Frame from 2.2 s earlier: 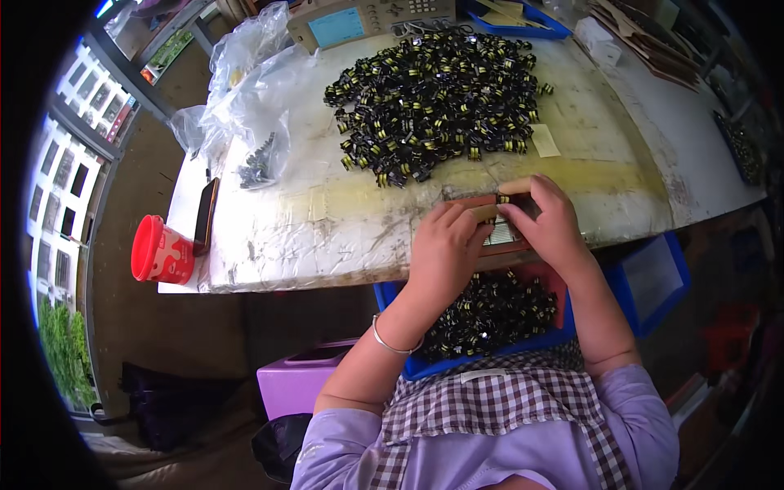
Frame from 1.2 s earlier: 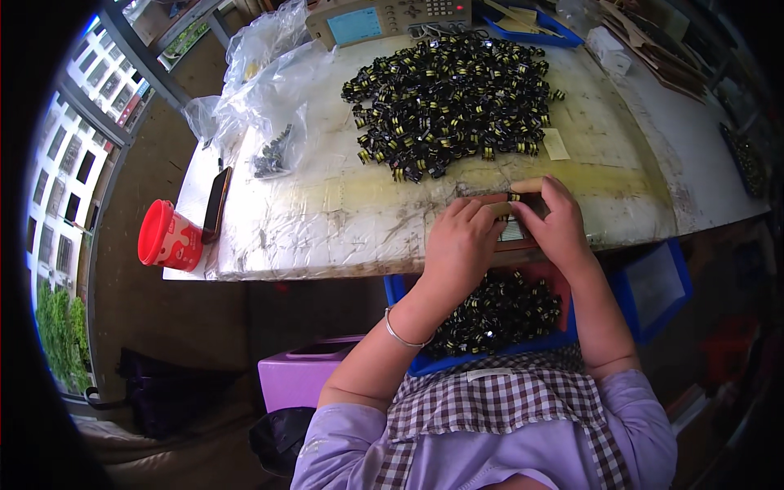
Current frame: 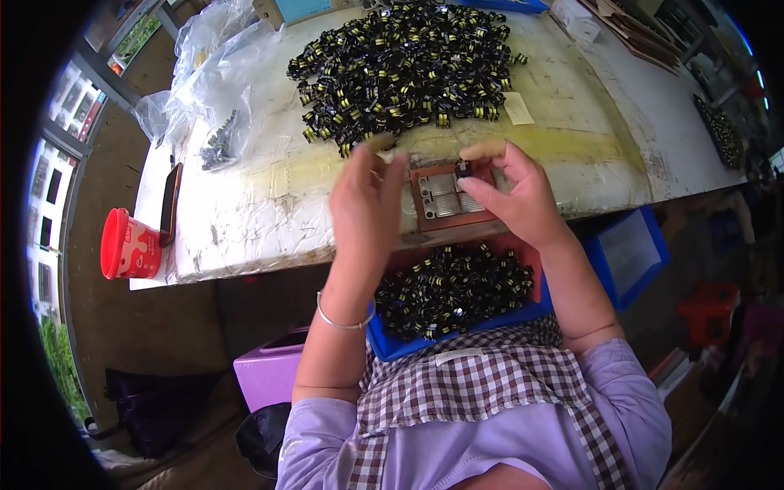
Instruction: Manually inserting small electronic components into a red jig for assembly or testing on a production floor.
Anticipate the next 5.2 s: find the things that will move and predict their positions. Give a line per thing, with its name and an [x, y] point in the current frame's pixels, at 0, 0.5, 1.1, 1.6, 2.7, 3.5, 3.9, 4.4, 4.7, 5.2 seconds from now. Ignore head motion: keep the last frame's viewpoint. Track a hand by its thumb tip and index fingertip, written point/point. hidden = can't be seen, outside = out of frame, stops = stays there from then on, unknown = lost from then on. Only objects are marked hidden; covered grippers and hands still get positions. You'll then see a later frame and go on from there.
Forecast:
small black and yellow component: [463, 169] [464, 182] [454, 184] [459, 196] [246, 45] hidden hidden hidden hidden hidden
small black and yellow component: hidden [371, 162] [407, 170] [416, 178] hidden hidden [416, 172] [412, 171] [437, 184] [460, 195]
small black and yellow component: hidden hidden hidden hidden hidden hidden hidden hidden [460, 134] [472, 172]
left hand: [402, 160]/[386, 141] [375, 168]/[364, 154] [407, 180]/[401, 165] [416, 188]/[409, 171] [435, 184]/[427, 172] [420, 189]/[412, 173] [419, 178]/[408, 172] [414, 179]/[401, 170] [435, 195]/[428, 179] [456, 203]/[451, 190]
right hand: [462, 184]/[456, 162] [462, 190]/[463, 168] [463, 190]/[459, 174] [470, 202]/[461, 187] [240, 53]/[250, 42] [194, 158]/[214, 133] [452, 51]/[467, 46] [424, 84]/[431, 80] [470, 139]/[477, 130] [472, 180]/[477, 157]

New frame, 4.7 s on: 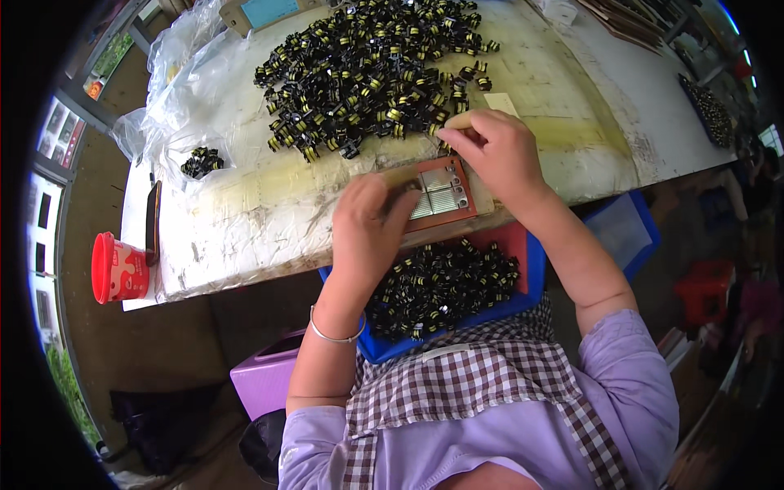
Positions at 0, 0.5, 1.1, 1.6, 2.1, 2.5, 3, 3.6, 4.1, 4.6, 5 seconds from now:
small black and yellow component: [414, 185] [438, 195] [440, 189] hidden hidden hidden hidden hidden hidden hidden hidden
small black and yellow component: [436, 131] [450, 170] [448, 169] [429, 194] [430, 190] hidden hidden hidden hidden hidden hidden
small black and yellow component: hidden hidden hidden [353, 156] [389, 174] [421, 190] [431, 188] [427, 189] [431, 197] [426, 219] [426, 219]
small black and yellow component: hidden [467, 123] [467, 123] [467, 123] [467, 123] [467, 121] [455, 157] [447, 168] [453, 174] [430, 192] [427, 190]
small black and yellow component: hidden hidden hidden hidden hidden hidden hidden hidden hidden [360, 143] [413, 183]
left hand: [412, 197]/[404, 180] [435, 203]/[428, 190] [433, 199]/[427, 189] [354, 157]/[340, 153] [391, 182]/[390, 145] [420, 198]/[419, 180] [430, 203]/[425, 189] [426, 198]/[425, 182] [438, 202]/[438, 178] [368, 150]/[354, 133] [406, 194]/[392, 189]
right hand: [446, 136]/[453, 126] [451, 178]/[454, 155] [451, 178]/[448, 153] [437, 203]/[432, 184] [435, 198]/[428, 179] [462, 140]/[474, 125] [455, 165]/[455, 145] [454, 175]/[450, 153] [459, 182]/[457, 159] [438, 197]/[435, 178] [436, 197]/[433, 177]

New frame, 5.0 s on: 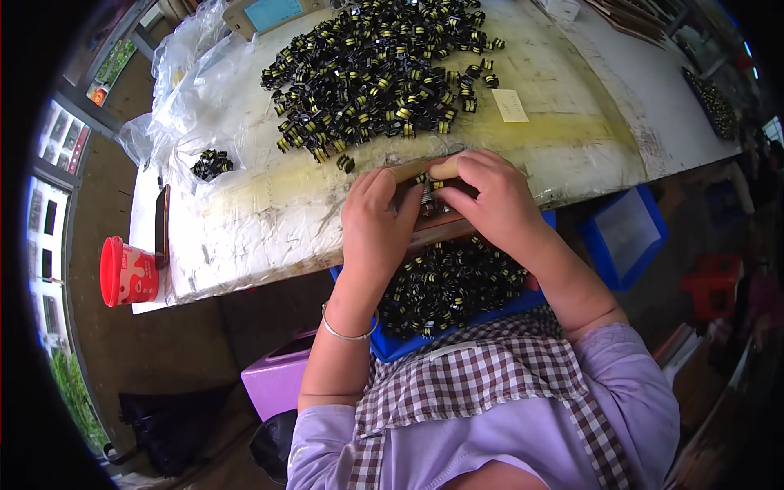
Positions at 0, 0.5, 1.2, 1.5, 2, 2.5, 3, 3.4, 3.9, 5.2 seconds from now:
small black and yellow component: [436, 185] [466, 151] [453, 163] [437, 183] [441, 187] [442, 180] [453, 162] [445, 162] [441, 192] [452, 165]
small black and yellow component: [421, 179] [443, 188] [445, 187] hidden hidden hidden hidden hidden hidden hidden
small black and yellow component: [345, 163] [345, 163] [345, 163] [331, 175] [397, 175] [390, 174] [443, 188] [440, 183] hidden hidden
small black and yellow component: hidden hidden hidden hidden hidden hidden hidden hidden [318, 155] [415, 175]
left hand: [415, 190]/[401, 185] [441, 195]/[438, 175] [439, 200]/[441, 177] [333, 176]/[330, 160] [395, 182]/[388, 169] [389, 181]/[384, 161] [443, 195]/[439, 179] [441, 190]/[437, 171] [321, 153]/[308, 160] [417, 182]/[407, 170]
right hand: [444, 192]/[441, 173] [469, 163]/[470, 141] [458, 174]/[457, 152] [442, 191]/[440, 172] [448, 195]/[445, 177] [434, 186]/[444, 169] [456, 168]/[450, 146] [458, 168]/[447, 149] [448, 198]/[440, 181] [448, 176]/[452, 158]

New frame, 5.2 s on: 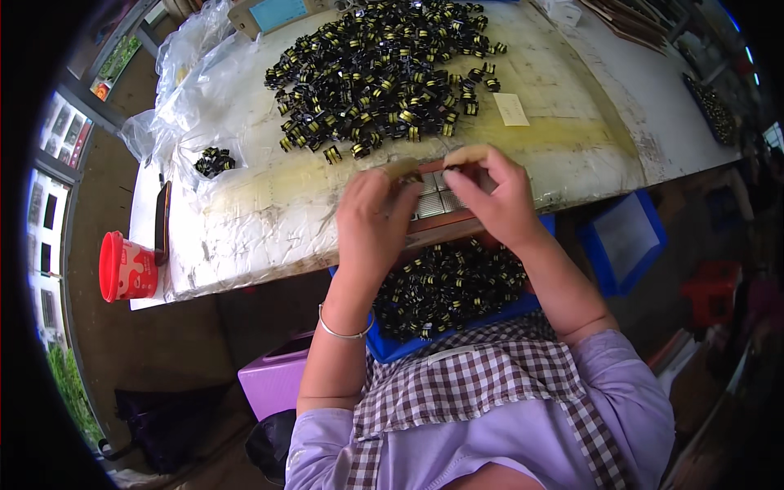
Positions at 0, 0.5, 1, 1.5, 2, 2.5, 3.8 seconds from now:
small black and yellow component: [451, 169] [469, 158] [466, 156] [470, 162] [469, 160] [464, 167] [444, 197]
small black and yellow component: [414, 179] [442, 190] [436, 188] [443, 192] [443, 189] [444, 193] [423, 191]
left hand: [416, 186]/[406, 174] [440, 196]/[435, 185] [434, 194]/[432, 180] [441, 201]/[436, 186] [443, 198]/[438, 178] [443, 201]/[437, 189] [419, 203]/[407, 180]
right hand: [446, 180]/[450, 163] [478, 163]/[464, 137] [475, 162]/[462, 136] [477, 169]/[465, 142] [471, 171]/[464, 148] [465, 178]/[460, 153] [452, 200]/[453, 189]

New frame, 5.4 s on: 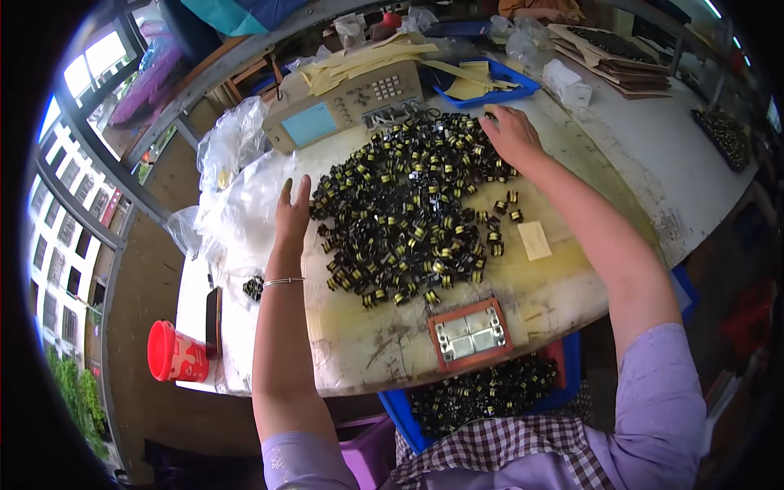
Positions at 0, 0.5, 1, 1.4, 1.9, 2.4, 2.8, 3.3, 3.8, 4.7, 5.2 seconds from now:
pile of black and yellow components: [407, 208] [409, 214] [424, 219] [425, 230] [432, 235] [440, 244] [440, 245] [440, 237] [436, 256] [447, 243] [443, 251]
left hand: [307, 184]/[290, 184] [361, 168]/[358, 168] [371, 157]/[367, 154] [388, 140]/[378, 138] [399, 165]/[392, 159] [403, 138]/[384, 130] [417, 138]/[402, 137] [419, 157]/[410, 146] [414, 138]/[401, 129] [435, 142]/[424, 126] [435, 157]/[434, 142]
right hand: [474, 125]/[481, 114] [463, 122]/[468, 129] [461, 110]/[478, 123] [439, 109]/[438, 112] [450, 148]/[447, 152] [435, 98]/[434, 99] [426, 93]/[430, 110] [436, 100]/[448, 98] [400, 117]/[396, 108] [454, 115]/[456, 120] [452, 144]/[456, 150]

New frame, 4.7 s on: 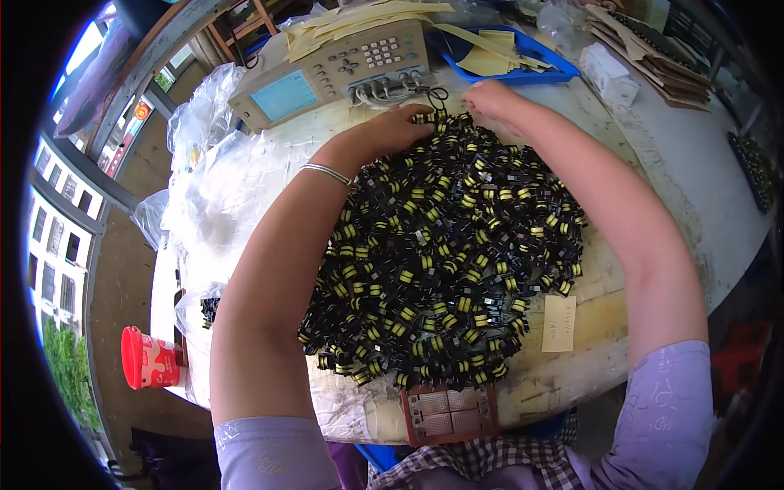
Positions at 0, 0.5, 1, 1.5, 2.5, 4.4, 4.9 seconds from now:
pile of black and yellow components: [439, 255] [433, 269] [423, 280] stops
blue tray with red lining holding components: [472, 443] [472, 443] [472, 443] [472, 443] [469, 419] outside outside
left hand: [434, 131]/[422, 107] [431, 152]/[432, 129] [346, 245]/[341, 205] [384, 451]/[351, 436] [378, 441]/[394, 424] unknown
right hand: [461, 95]/[463, 101] [456, 135]/[460, 142] [533, 304]/[537, 276] [621, 303]/[625, 291] [557, 399]/[537, 392] unknown

